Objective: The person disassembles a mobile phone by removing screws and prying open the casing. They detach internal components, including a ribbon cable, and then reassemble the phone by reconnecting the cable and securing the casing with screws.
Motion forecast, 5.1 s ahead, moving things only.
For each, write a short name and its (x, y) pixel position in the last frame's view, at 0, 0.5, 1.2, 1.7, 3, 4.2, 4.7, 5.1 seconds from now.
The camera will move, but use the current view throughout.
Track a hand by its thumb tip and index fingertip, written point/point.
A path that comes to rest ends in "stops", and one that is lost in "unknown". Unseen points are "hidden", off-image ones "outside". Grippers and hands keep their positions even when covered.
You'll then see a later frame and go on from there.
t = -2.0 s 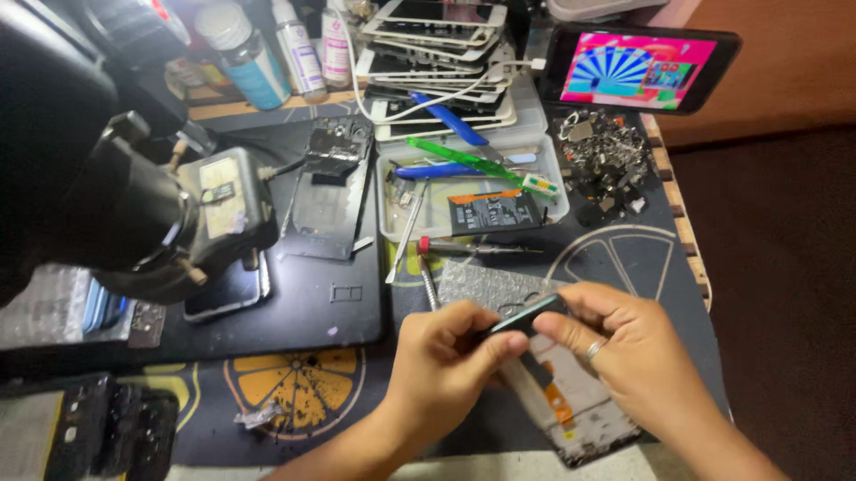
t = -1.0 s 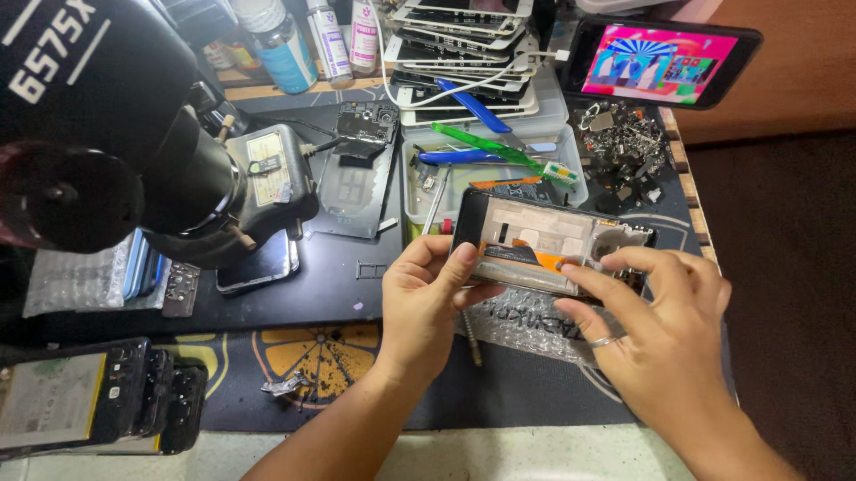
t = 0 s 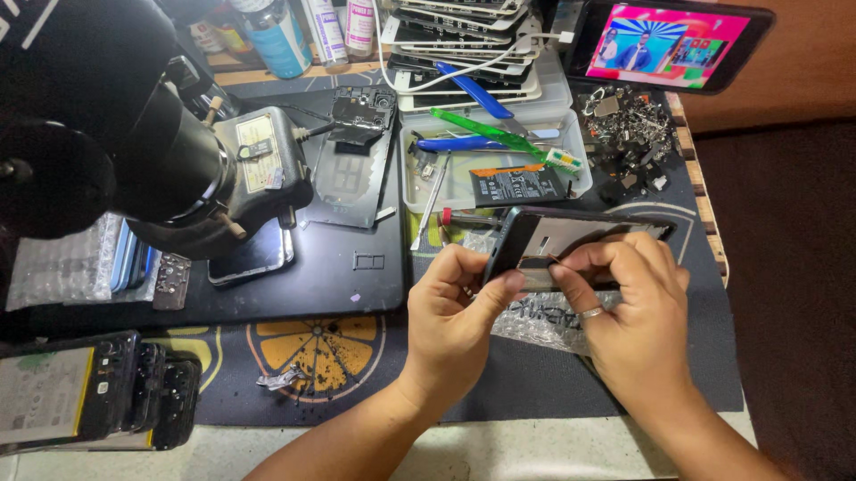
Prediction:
opened phone chassis: (575, 246) (568, 247) (561, 270) (547, 276) (547, 280) (551, 309) (567, 291) (571, 285)
black battery with orange tab: (516, 184) (516, 184) (516, 184) (516, 184) (516, 184) (518, 201) (519, 193) (535, 258)
left hand: (513, 280)/(502, 275) (473, 255)/(465, 260) (520, 292)/(508, 272) (504, 323)/(516, 313) (518, 319)/(514, 313) (484, 246)/(489, 200) (467, 211)/(477, 189) (470, 271)/(487, 260)
right hand: (552, 274)/(569, 269) (531, 334)/(542, 322) (553, 333)/(573, 322) (550, 338)/(550, 312) (569, 332)/(523, 268) (534, 389)/(514, 327) (521, 420)/(535, 331) (531, 427)/(541, 334)

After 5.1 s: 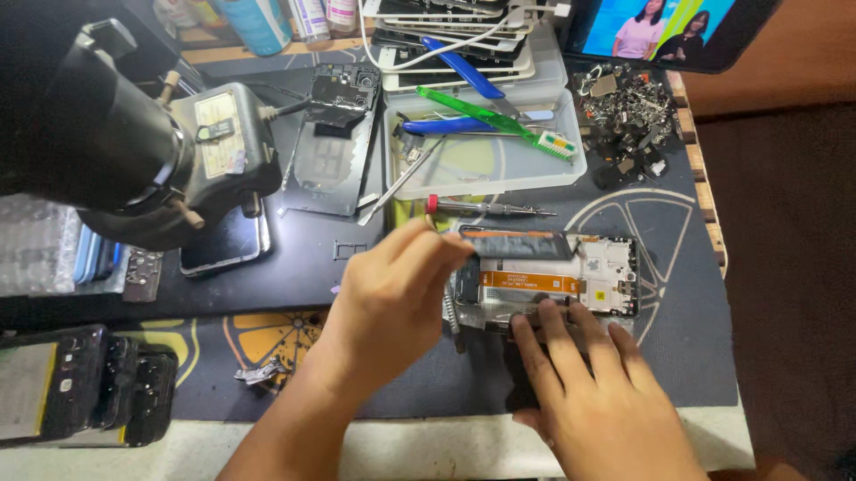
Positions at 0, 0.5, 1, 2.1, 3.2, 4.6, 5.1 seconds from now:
opened phone chassis: (551, 274) (540, 257) (534, 250) (534, 250) (534, 250) (530, 268) (542, 251)
black battery with orange tab: (516, 244) (530, 264) (525, 269) (521, 266) (523, 265) (529, 271) (520, 259)
left hand: (446, 258)/(462, 247) (484, 317)/(493, 286) (486, 340)/(495, 292) (486, 326)/(493, 290) (494, 323)/(492, 302) (502, 290)/(502, 287) (514, 325)/(524, 279)
right hand: (514, 417)/(524, 322) (534, 433)/(523, 335) (536, 415)/(533, 340) (542, 426)/(536, 341) (543, 368)/(544, 304) (555, 277)/(554, 254) (588, 240)/(594, 220)

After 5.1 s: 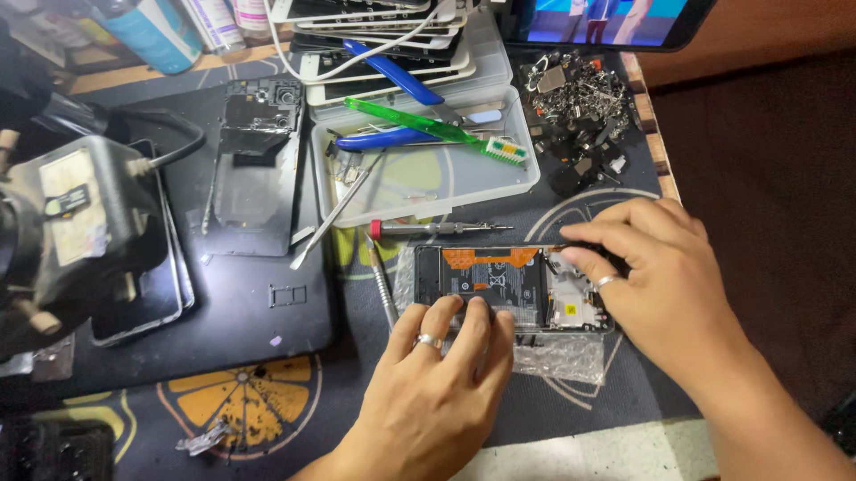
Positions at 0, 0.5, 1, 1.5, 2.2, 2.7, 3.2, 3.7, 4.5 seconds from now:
opened phone chassis: (514, 287) (508, 289) (510, 289) (530, 301) (538, 321) (540, 332) (534, 330) (535, 325) (527, 299)
black battery with orange tab: (492, 283) (489, 285) (492, 286) (505, 305) hidden hidden hidden hidden (512, 301)
left hand: (489, 368)/(497, 313) (486, 370)/(498, 319) (491, 373)/(497, 318) (497, 369)/(502, 331) (483, 345)/(497, 334) (489, 354)/(501, 330) (492, 355)/(505, 327) (493, 356)/(506, 322) (460, 319)/(489, 265)
right hand: (566, 257)/(571, 234) (568, 254)/(569, 245) (576, 267)/(579, 243) (587, 297)/(586, 267) (602, 343)/(596, 315) (612, 371)/(603, 335) (638, 354)/(586, 331) (646, 351)/(592, 317) (586, 310)/(590, 263)

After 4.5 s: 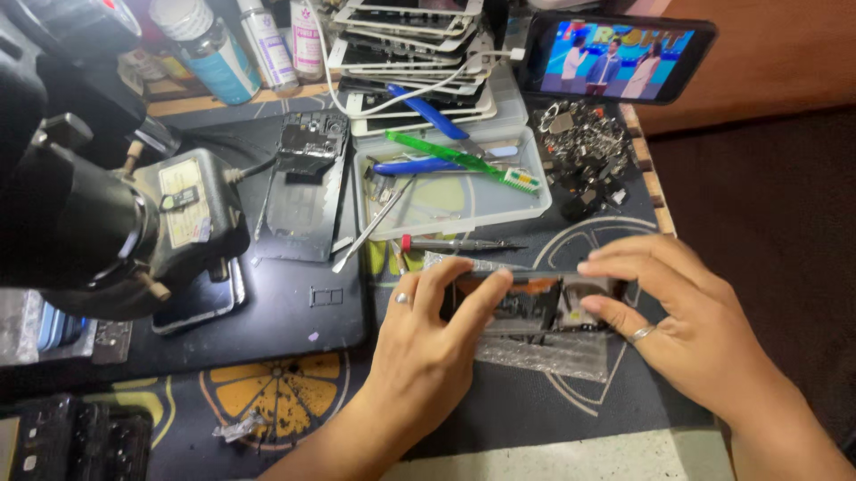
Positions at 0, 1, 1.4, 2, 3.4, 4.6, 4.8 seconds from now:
opened phone chassis: (535, 299) (508, 296) (522, 294) (505, 304) (524, 316) (517, 344) (517, 344)
black battery with orange tab: (522, 302) (499, 290) (505, 289) (496, 300) (518, 307) (510, 313) (510, 313)
silver ribbed pen tool: (401, 262) (401, 262) (401, 262) (401, 262) (427, 361) (368, 256) (397, 241)
left hand: (475, 318)/(503, 267) (478, 334)/(498, 315) (423, 300)/(441, 299) (409, 292)/(390, 294) (409, 343)/(423, 339) (386, 276)/(317, 234) (461, 250)/(468, 223)
right hand: (587, 312)/(590, 271) (526, 321)/(524, 269) (543, 324)/(533, 268) (534, 370)/(525, 279) (531, 367)/(534, 278) (533, 335)/(537, 326) (559, 302)/(590, 318)

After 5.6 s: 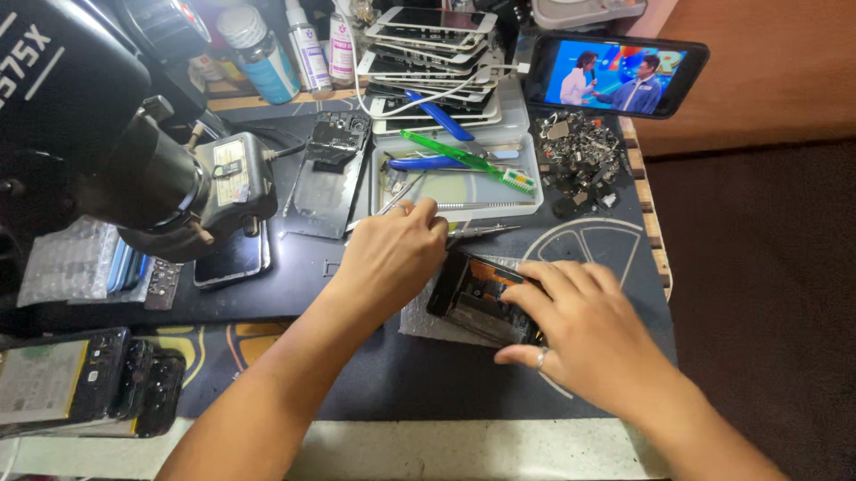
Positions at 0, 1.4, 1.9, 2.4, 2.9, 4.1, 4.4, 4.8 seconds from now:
opened phone chassis: (498, 301) (451, 288) stops
black battery with orange tab: (492, 297) (466, 289) stops
red-capped screwdriver: (465, 234) (433, 272) (430, 268) (431, 268) (415, 268) (412, 274) (413, 274) (418, 282)
left hand: (434, 238)/(429, 239) (416, 273)/(421, 257) (410, 269)/(417, 255) (407, 267)/(414, 257) (386, 266)/(394, 254) (397, 279)/(397, 263) (398, 279)/(398, 265) (410, 292)/(402, 274)
right hand: (503, 359)/(510, 292) (510, 307)/(514, 291) (504, 298)/(510, 281) (507, 297)/(520, 288) (535, 295)/(527, 295) (537, 288)/(525, 295) stops

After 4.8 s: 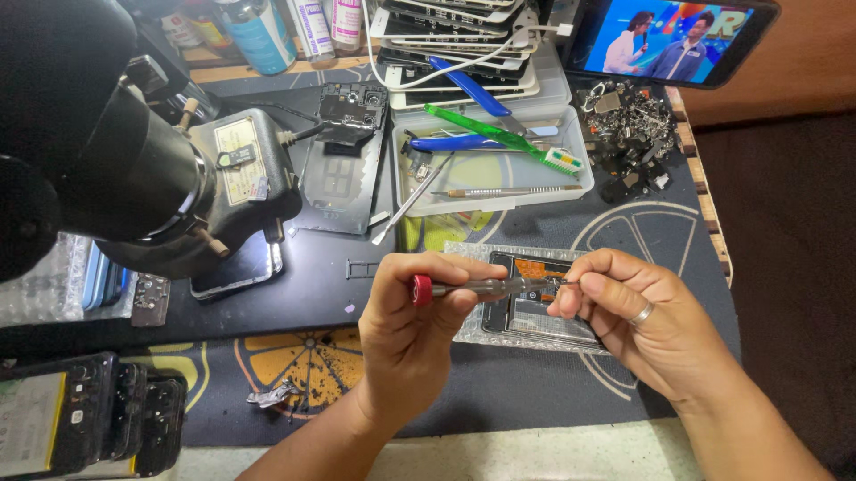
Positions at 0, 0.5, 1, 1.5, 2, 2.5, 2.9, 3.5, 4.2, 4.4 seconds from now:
opened phone chassis: (548, 301) (548, 301) (548, 301) (548, 301) (548, 301) (548, 301) (553, 302) (563, 298) (566, 300) (573, 304)
black battery with orange tab: (538, 293) (538, 293) (538, 293) (538, 293) (538, 293) (538, 293) (547, 293) (554, 295) stops
red-capped screwdriver: (484, 286) (486, 286) (492, 293) (526, 335) (501, 338) (461, 305) hidden hidden hidden hidden
left hand: (466, 296)/(455, 275) (467, 295)/(457, 274) (471, 304)/(461, 285) (497, 357)/(499, 342) (501, 345)/(471, 354) (470, 313)/(421, 290) (487, 292)/(488, 263) (496, 281)/(499, 252) (514, 282)/(502, 245) (503, 274)/(508, 233)
right hand: (591, 275)/(575, 284) (593, 279)/(575, 281) (598, 271)/(577, 285) (598, 275)/(580, 284) (581, 289)/(559, 296) (595, 280)/(555, 270) (528, 361)/(524, 295) (526, 365)/(520, 297) (528, 364)/(521, 291) (527, 363)/(511, 302)

